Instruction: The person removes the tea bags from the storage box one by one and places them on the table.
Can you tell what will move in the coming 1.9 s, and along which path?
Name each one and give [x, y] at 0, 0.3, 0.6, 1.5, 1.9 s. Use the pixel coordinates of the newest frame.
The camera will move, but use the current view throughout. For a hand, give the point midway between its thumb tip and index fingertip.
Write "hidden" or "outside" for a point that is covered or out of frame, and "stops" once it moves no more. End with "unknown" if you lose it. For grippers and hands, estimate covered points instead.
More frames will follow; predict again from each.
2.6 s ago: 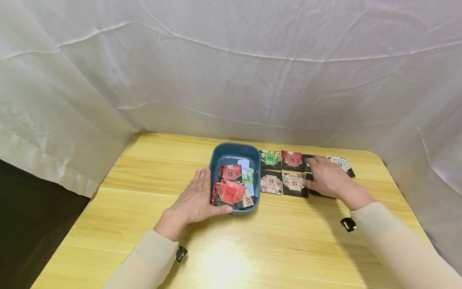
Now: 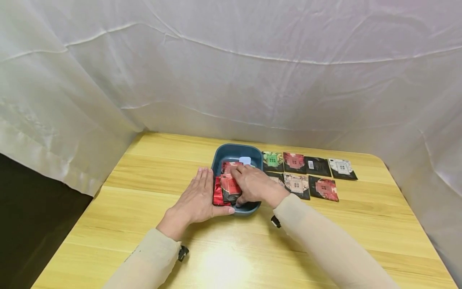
bright red and black tea bag: [230, 187] [231, 187] [231, 186] [243, 177] hidden
right hand: [234, 186] [235, 185] [236, 187] [247, 176] unknown

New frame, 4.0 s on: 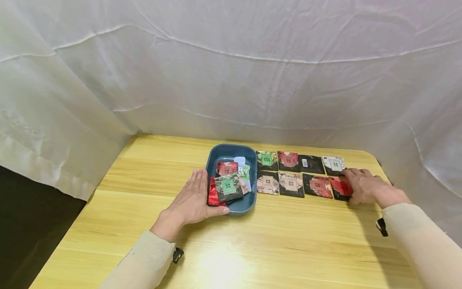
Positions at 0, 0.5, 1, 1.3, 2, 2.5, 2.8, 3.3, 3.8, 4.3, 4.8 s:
green and black tea bag: [229, 188] [229, 188] [229, 188] [229, 188] [224, 189] [225, 188] [225, 187] [228, 178] [249, 173] [274, 186] [268, 210]
right hand: [348, 186] [327, 176] [261, 167] [231, 179] [227, 186] [228, 187] [228, 186] [234, 179] [255, 173] [279, 185] [272, 209]

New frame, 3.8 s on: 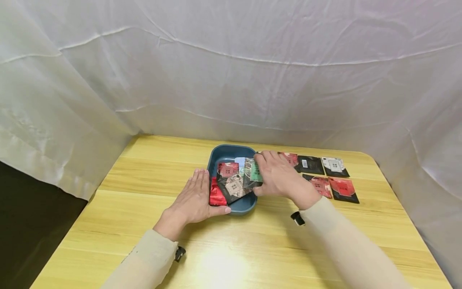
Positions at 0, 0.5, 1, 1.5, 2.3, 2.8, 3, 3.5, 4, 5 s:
green and black tea bag: [252, 173] [276, 185] [270, 209] [268, 209] [267, 210] [261, 218] stops
beige and black tea bag: [234, 189] [234, 189] [234, 189] [234, 189] [234, 189] [234, 189] [234, 189] [227, 187] stops
right hand: [256, 173] [279, 185] [273, 209] [271, 208] [270, 207] [266, 187] [254, 180] [230, 182] [225, 187] [228, 187]

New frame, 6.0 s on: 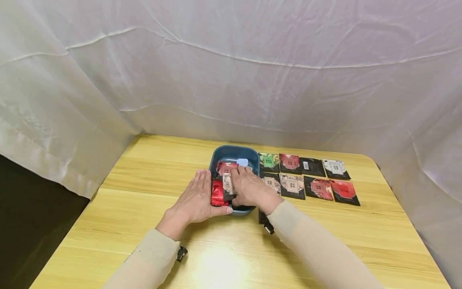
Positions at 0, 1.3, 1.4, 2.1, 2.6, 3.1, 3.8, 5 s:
beige and black tea bag: [229, 186] [289, 199] [294, 204] [295, 211] [294, 211] [298, 217] hidden hidden
right hand: [233, 187] [292, 203] [297, 206] [298, 212] [297, 210] [286, 196] [233, 171] [227, 171]

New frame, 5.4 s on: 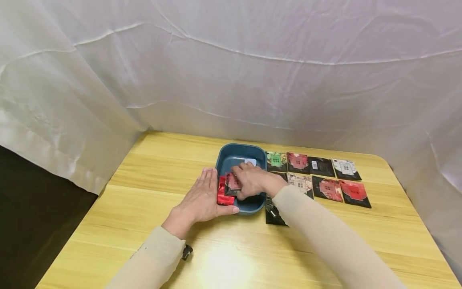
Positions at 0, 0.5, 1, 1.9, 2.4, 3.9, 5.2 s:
dark red and black tea bag: [232, 184] [233, 185] [233, 185] [234, 184] [244, 179] [335, 217] [339, 217]
right hand: [235, 182] [236, 185] [237, 186] [238, 185] [249, 181] [334, 217] [310, 195]

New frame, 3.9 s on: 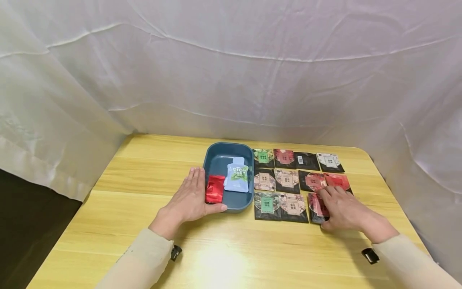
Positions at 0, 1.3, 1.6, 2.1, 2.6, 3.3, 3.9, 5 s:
light blue tea pouch: [237, 176] [237, 176] [237, 176] [227, 175] [227, 170] [224, 180] [222, 176] [236, 172]
right hand: [320, 209] [296, 190] [267, 177] [234, 175] [232, 185] [226, 184] [226, 181] [236, 173]

